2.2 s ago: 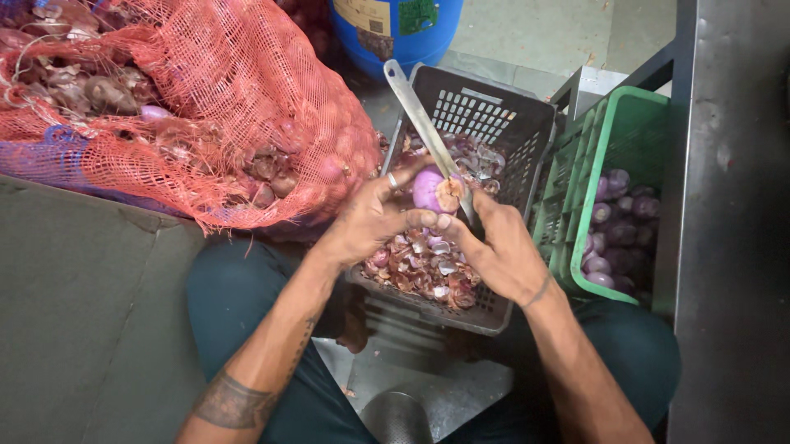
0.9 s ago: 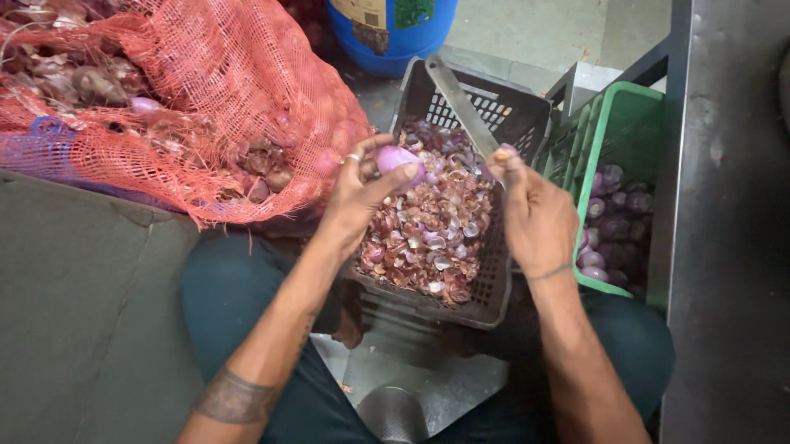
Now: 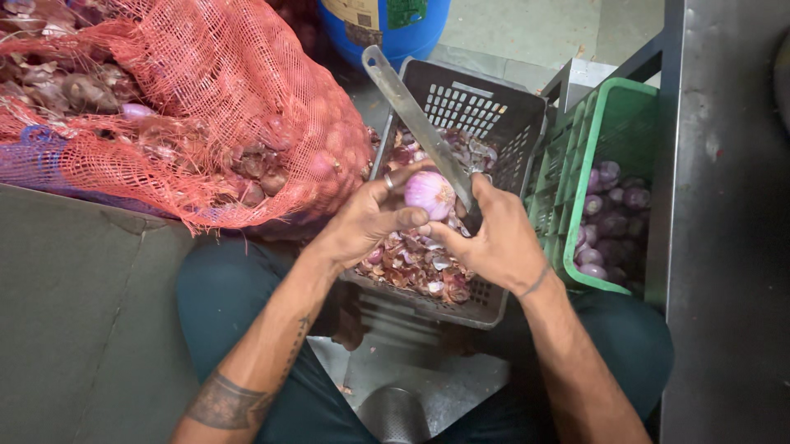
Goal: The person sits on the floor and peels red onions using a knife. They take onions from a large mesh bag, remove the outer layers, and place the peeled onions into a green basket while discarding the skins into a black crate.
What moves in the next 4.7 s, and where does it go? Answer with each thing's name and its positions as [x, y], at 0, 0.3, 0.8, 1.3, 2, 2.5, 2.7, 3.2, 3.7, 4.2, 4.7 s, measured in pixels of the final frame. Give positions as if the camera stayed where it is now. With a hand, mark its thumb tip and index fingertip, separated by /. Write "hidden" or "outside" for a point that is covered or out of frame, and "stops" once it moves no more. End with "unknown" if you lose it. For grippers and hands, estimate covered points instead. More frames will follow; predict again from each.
long steel knife: [431, 139] [428, 139] [421, 138] [431, 132] [444, 221] [436, 237] [435, 239] [452, 227] [474, 177] [475, 163] [463, 156]
round purple onion: [430, 195] [425, 187] [424, 180] [425, 182] [642, 213] hidden hidden hidden hidden hidden hidden
small red onion: hidden hidden hidden hidden hidden hidden [273, 124] [278, 135] [424, 217] [432, 206] [433, 197]
left hand: [420, 214]/[432, 163] [419, 207]/[431, 160] [420, 188]/[426, 149] [420, 180]/[421, 158] [659, 238]/[659, 171] [289, 161]/[287, 159] [290, 142]/[281, 124] [301, 142]/[272, 118] [434, 223]/[422, 185] [445, 233]/[440, 187] [431, 203]/[434, 177]
right hand: [423, 229]/[457, 200] [423, 217]/[443, 193] [433, 204]/[441, 220] [450, 177]/[457, 216] [450, 245]/[470, 244] [442, 266]/[475, 261] [444, 267]/[474, 263] [454, 255]/[486, 255] [472, 213]/[485, 217] [462, 196]/[463, 195] [443, 211]/[448, 185]

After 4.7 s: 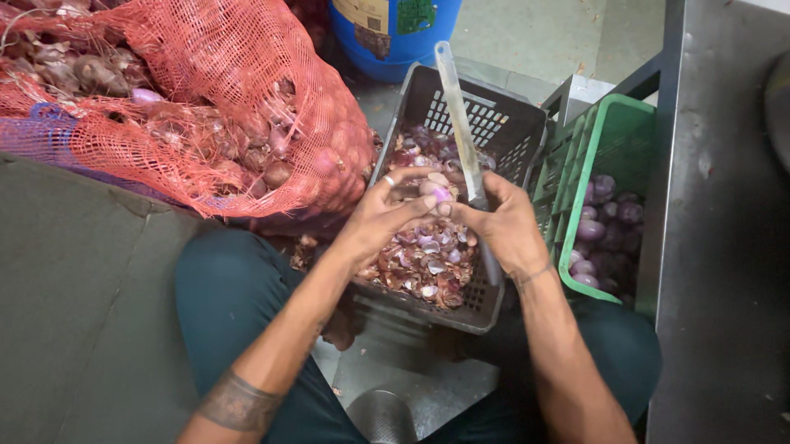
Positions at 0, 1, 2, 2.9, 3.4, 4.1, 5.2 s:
long steel knife: [468, 154] [471, 150] [449, 136] [428, 144] [422, 145] [473, 121] [439, 132]
small red onion: [436, 194] [425, 189] [433, 189] [436, 196] [434, 192] [404, 162] [439, 176]
left hand: [433, 199]/[437, 174] [430, 216]/[419, 169] [427, 216]/[436, 159] [426, 218]/[439, 168] [430, 211]/[441, 167] [412, 166]/[393, 143] [423, 187]/[438, 159]
right hand: [445, 208]/[451, 182] [446, 199]/[462, 174] [455, 212]/[470, 201] [438, 227]/[451, 203] [446, 215]/[439, 211] [511, 162]/[492, 207] [438, 206]/[444, 199]

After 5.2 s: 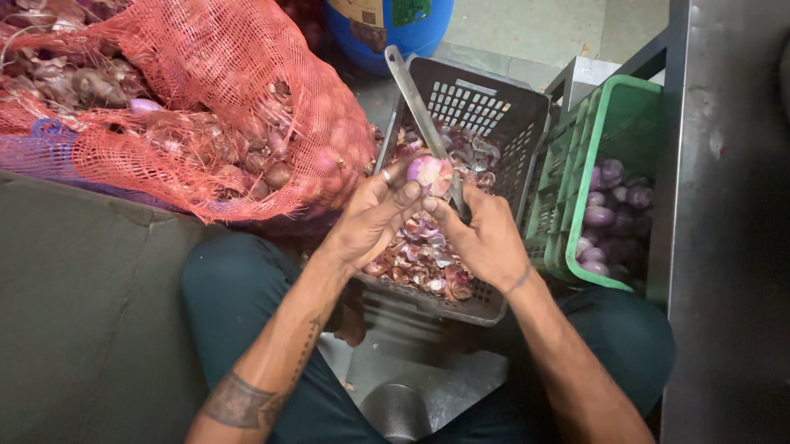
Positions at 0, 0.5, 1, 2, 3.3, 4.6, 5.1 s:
long steel knife: [428, 131] [427, 127] [478, 106] [450, 124] [456, 131] [474, 153] [425, 143]
small red onion: [430, 175] [430, 177] [402, 162] [418, 180] [433, 199] [399, 170] [423, 193]
left hand: [414, 187]/[429, 158] [426, 191]/[425, 155] [397, 173]/[385, 144] [430, 206]/[418, 155] [439, 221]/[428, 182] [378, 166]/[408, 156] [399, 182]/[428, 184]
right hand: [430, 206]/[436, 198] [446, 181]/[437, 186] [502, 165]/[488, 179] [448, 199]/[453, 191] [453, 211]/[447, 182] [465, 204]/[486, 198] [442, 186]/[463, 205]

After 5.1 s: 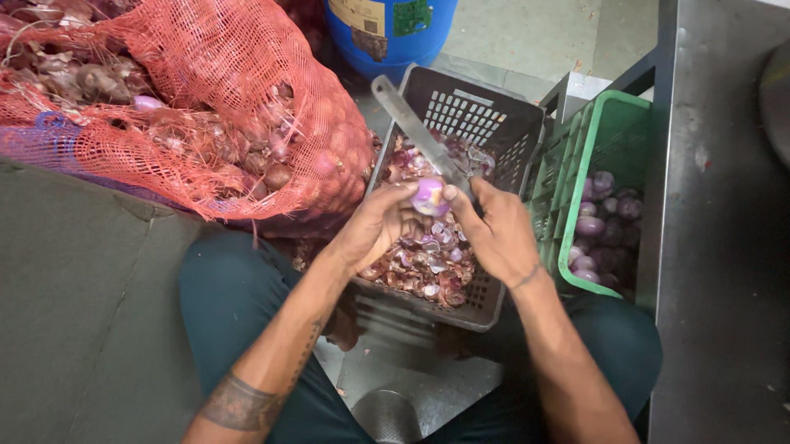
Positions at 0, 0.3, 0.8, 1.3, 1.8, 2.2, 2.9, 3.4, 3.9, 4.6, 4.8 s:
long steel knife: [433, 148] [421, 152] [410, 175] [419, 167] [472, 169] [406, 258] [405, 266] [453, 206] [456, 129] [438, 135] [437, 135]
small red onion: [430, 196] [417, 184] [424, 197] [428, 195] [376, 158] [606, 240] hidden hidden hidden hidden hidden
oblong red onion: hidden hidden hidden hidden hidden hidden hidden [398, 229] [439, 186] [440, 186] [441, 193]
left hand: [407, 185]/[435, 188] [393, 172]/[422, 178] [404, 177]/[431, 185] [403, 179]/[431, 185] [381, 169]/[363, 138] [601, 258]/[616, 204] [285, 127]/[270, 115] [397, 238]/[397, 196] [420, 199]/[442, 156] [424, 203]/[443, 161] [430, 208]/[442, 164]
right hand: [449, 189]/[468, 209] [462, 189]/[473, 229] [447, 204]/[459, 235] [459, 200]/[475, 238] [462, 210]/[498, 213] [425, 287]/[452, 280] [418, 292]/[446, 281] [479, 234]/[478, 242] [446, 228]/[466, 188] [443, 221]/[464, 207] [444, 226]/[460, 205]

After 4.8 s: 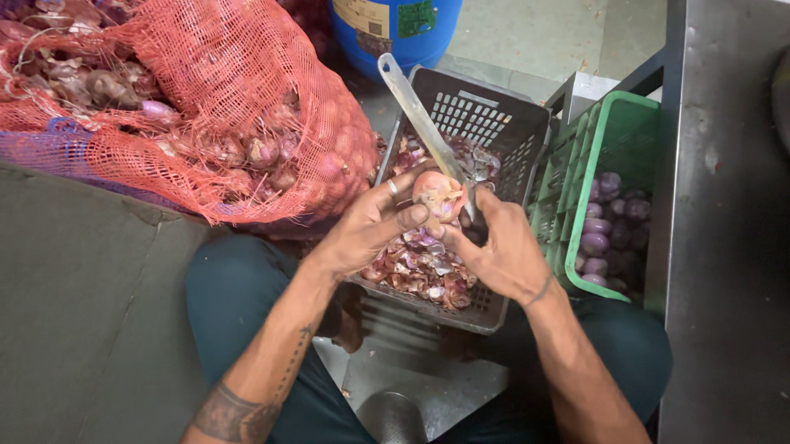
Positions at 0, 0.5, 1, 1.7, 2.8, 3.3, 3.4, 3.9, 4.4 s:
long steel knife: [433, 139] [424, 133] [420, 137] [463, 148] [435, 150] [426, 138] [427, 137] [430, 133] [467, 130]
oblong red onion: [438, 197] [441, 190] [439, 194] [418, 174] [443, 202] [439, 193] [443, 193] [436, 193] [413, 172]
left hand: [426, 213]/[439, 168] [430, 209]/[436, 161] [412, 186]/[432, 163] [394, 175]/[415, 161] [427, 220]/[444, 173] [440, 213]/[436, 165] [441, 217]/[436, 170] [412, 183]/[422, 165] [412, 187]/[398, 160]
right hand: [441, 231]/[458, 210] [441, 219]/[443, 215] [451, 195]/[463, 233] [472, 203]/[509, 207] [433, 235]/[455, 220] [457, 204]/[452, 236] [463, 200]/[449, 230] [465, 192]/[464, 215] [488, 184]/[514, 194]

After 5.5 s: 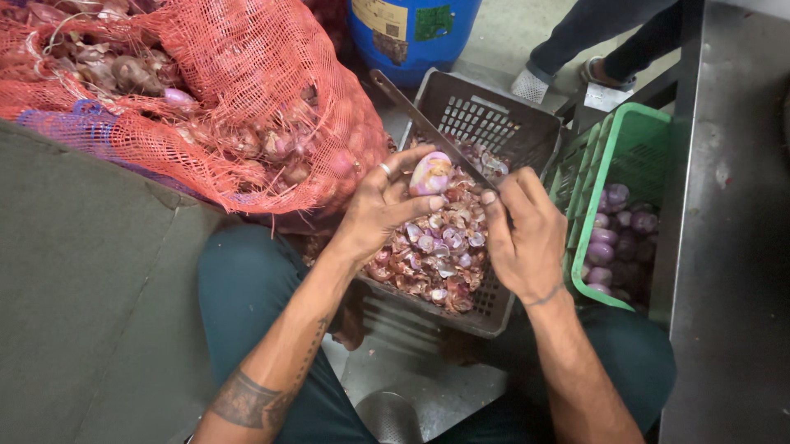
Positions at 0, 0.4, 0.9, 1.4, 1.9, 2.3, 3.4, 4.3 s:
long steel knife: [442, 141] [421, 162] [447, 172] [427, 153] [468, 132] [477, 131] [442, 166] [436, 146]
oblong red onion: [431, 175] [423, 178] [422, 177] [420, 178] [426, 177] [439, 191] [436, 218] [426, 191]
left hand: [436, 207]/[433, 152] [435, 204]/[425, 157] [439, 198]/[427, 159] [434, 199]/[418, 161] [430, 200]/[429, 162] [436, 214]/[425, 170] [434, 227]/[426, 172] [411, 178]/[429, 175]
right hand: [490, 195]/[498, 196] [472, 202]/[477, 194] [472, 197]/[477, 188] [467, 200]/[475, 201] [494, 180]/[502, 190] [468, 196]/[476, 176] [468, 216]/[468, 203] [481, 186]/[488, 211]

